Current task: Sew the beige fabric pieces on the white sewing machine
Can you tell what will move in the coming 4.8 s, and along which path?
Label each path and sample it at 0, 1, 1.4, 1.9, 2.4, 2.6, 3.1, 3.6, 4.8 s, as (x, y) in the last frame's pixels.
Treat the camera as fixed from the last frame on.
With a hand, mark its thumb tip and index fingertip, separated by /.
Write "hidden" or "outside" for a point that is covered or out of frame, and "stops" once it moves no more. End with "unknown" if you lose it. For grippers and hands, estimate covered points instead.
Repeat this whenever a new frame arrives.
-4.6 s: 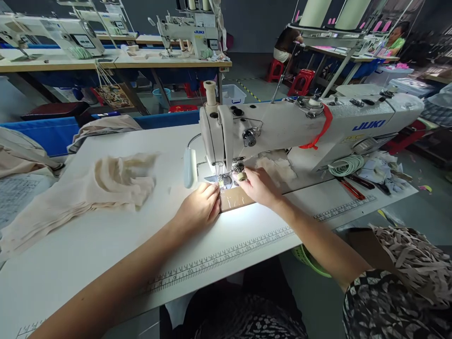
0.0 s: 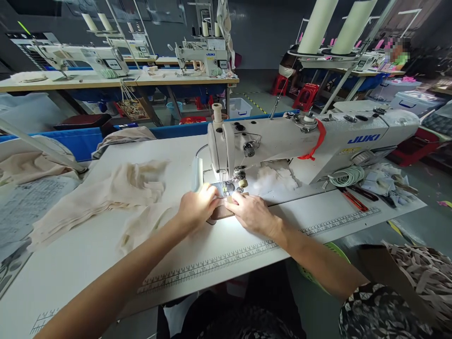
beige fabric piece: (140, 229) (140, 229) (140, 229) (140, 229) (140, 229) (157, 234) outside hidden hidden
beige fabric piece: (192, 232) (178, 217) (179, 215) (178, 214) (185, 224) (185, 216) outside (197, 304) hidden
left hand: (215, 195)/(215, 200) (223, 206)/(227, 202) (221, 207)/(227, 200) (221, 204)/(227, 198) (211, 194)/(216, 189) (195, 192)/(187, 195) outside (164, 320)/(166, 316) (265, 178)/(265, 176)
right hand: (236, 208)/(227, 206) (246, 194)/(239, 195) (239, 185)/(238, 189) (239, 183)/(241, 191) (231, 198)/(232, 200) (193, 270)/(190, 226) (233, 303)/(237, 312) (242, 311)/(236, 305) (282, 183)/(280, 184)

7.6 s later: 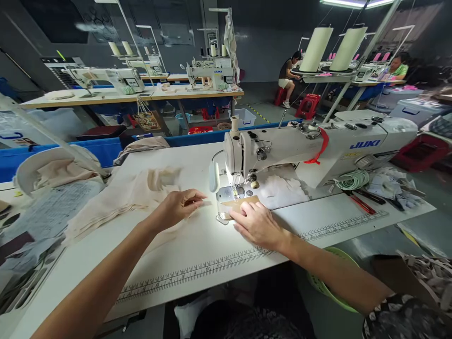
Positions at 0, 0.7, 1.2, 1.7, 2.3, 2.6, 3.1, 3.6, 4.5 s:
beige fabric piece: (169, 235) (205, 221) (208, 220) (206, 219) (213, 200) (211, 201) (202, 214) (206, 204) (215, 195)
small white fabric tab: (228, 210) (234, 204) (236, 202) (235, 203) (236, 201) (236, 201) hidden hidden hidden
left hand: (203, 202)/(204, 202) (233, 201)/(227, 206) (234, 199)/(229, 203) (233, 201)/(229, 202) (232, 211)/(239, 207) (231, 212)/(238, 207) (236, 204)/(235, 200) (235, 205)/(234, 199) (230, 199)/(234, 196)
right hand: (234, 222)/(233, 216) (239, 213)/(240, 209) (239, 213)/(238, 208) (244, 209)/(241, 208) (239, 211)/(238, 210) (241, 206)/(239, 206) (253, 195)/(252, 202) (249, 184)/(251, 191) (247, 189)/(252, 198)

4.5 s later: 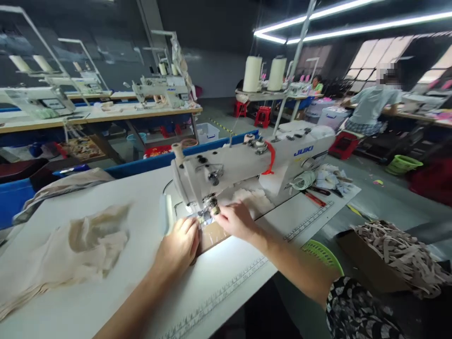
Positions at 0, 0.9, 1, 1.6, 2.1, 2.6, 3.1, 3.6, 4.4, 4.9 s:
beige fabric piece: (166, 240) outside (107, 299) stops
beige fabric piece: hidden hidden (53, 274) (17, 281) (36, 297) (140, 326) (155, 309) (157, 305) (159, 315) (150, 285)
small white fabric tab: hidden (191, 250) (191, 250) (191, 250) (191, 250) (191, 250) (197, 238) (201, 236) (199, 234) (200, 230)
left hand: (196, 230)/(201, 224) (120, 277)/(121, 283) (94, 276)/(103, 270) outside/(7, 260) (29, 257)/(38, 259) (157, 257)/(151, 270) (195, 238)/(190, 243) (197, 238)/(192, 242) (193, 237)/(198, 238) (197, 250)/(205, 236)
right hand: (215, 212)/(221, 220) (207, 234)/(209, 243) (207, 234)/(208, 241) (212, 232)/(208, 242) (211, 236)/(209, 245) (205, 249)/(205, 247) (207, 243)/(208, 241) (215, 233)/(213, 238) (213, 242)/(210, 242) (217, 228)/(213, 232)

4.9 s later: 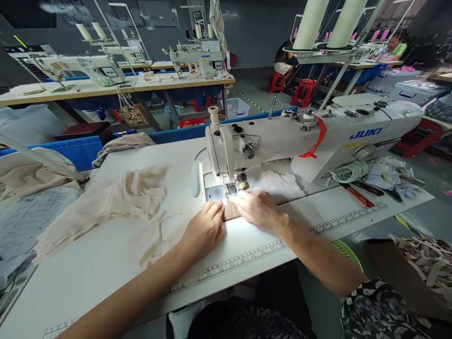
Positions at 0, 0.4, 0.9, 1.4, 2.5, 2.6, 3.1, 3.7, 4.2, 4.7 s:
beige fabric piece: (148, 239) (148, 239) (148, 239) (148, 239) outside outside (183, 325) hidden hidden hidden
beige fabric piece: (180, 235) (183, 230) (183, 229) (183, 224) outside outside (225, 293) hidden hidden hidden
left hand: (220, 218)/(228, 208) (224, 209)/(229, 203) (225, 208)/(230, 202) (223, 206)/(229, 199) outside outside (174, 317)/(172, 323) (276, 259)/(285, 255) (271, 190)/(269, 188) (271, 189)/(269, 193)
right hand: (240, 203)/(235, 206) (247, 196)/(244, 199) (238, 186)/(240, 191) (238, 185)/(241, 192) outside outside (236, 280)/(237, 282) (287, 188)/(285, 191) stops

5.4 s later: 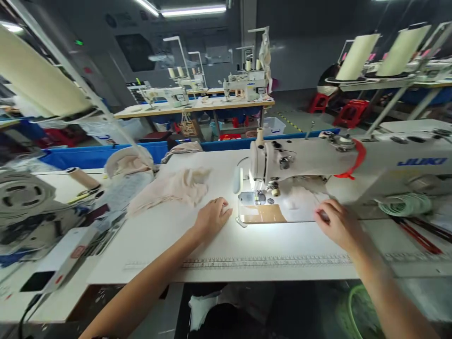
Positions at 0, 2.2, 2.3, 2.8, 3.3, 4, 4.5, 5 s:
beige fabric piece: hidden (213, 240) (213, 240) (222, 223) (217, 219) (217, 218) (218, 215) (196, 227)
left hand: (225, 208)/(225, 208) (253, 209)/(248, 211) (251, 208)/(247, 210) (251, 223)/(259, 216) (252, 211)/(259, 207) (253, 211)/(260, 208) (252, 208)/(259, 205) (239, 201)/(238, 208)
right hand: (318, 210)/(318, 213) (261, 218)/(258, 215) (261, 218)/(258, 217) (260, 218)/(259, 215) (272, 205)/(266, 207) (269, 193)/(270, 200) (271, 193)/(272, 201) (262, 209)/(262, 216)

